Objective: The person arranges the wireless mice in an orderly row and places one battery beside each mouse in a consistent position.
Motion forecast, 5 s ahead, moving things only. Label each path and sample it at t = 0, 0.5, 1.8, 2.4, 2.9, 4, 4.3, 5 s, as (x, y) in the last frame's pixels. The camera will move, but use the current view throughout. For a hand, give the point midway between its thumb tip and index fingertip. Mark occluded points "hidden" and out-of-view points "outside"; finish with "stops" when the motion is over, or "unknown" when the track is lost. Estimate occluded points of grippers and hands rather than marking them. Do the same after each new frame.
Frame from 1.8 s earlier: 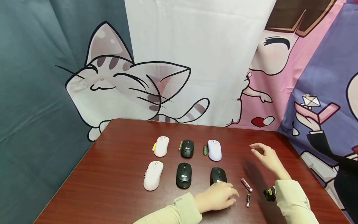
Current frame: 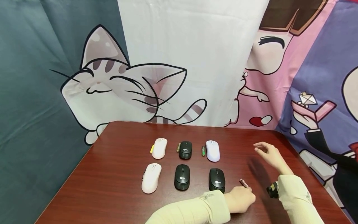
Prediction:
left hand: (249, 207) (247, 211) (206, 188) (189, 180) (176, 176) (170, 176) stops
right hand: (256, 148) (252, 148) (232, 148) (224, 149) (214, 152) (176, 176) (177, 178) (177, 179)

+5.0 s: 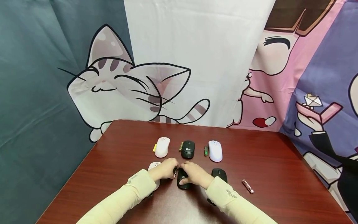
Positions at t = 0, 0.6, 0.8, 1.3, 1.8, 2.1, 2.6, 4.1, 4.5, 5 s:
left hand: (175, 175) (176, 171) (176, 171) (176, 170) (178, 167) (190, 171) (222, 182) (255, 191) unknown
right hand: (180, 178) (179, 178) (180, 178) (179, 178) (185, 175) (205, 162) (235, 156) (268, 152) stops

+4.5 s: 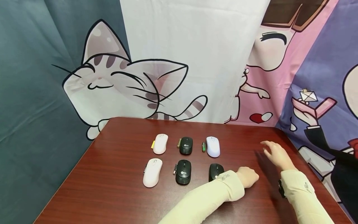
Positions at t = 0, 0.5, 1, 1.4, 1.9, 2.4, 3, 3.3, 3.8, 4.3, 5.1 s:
right hand: (264, 147) (263, 147) (261, 145) (255, 143) (248, 145) (238, 146) (222, 154) (217, 162) (214, 173) stops

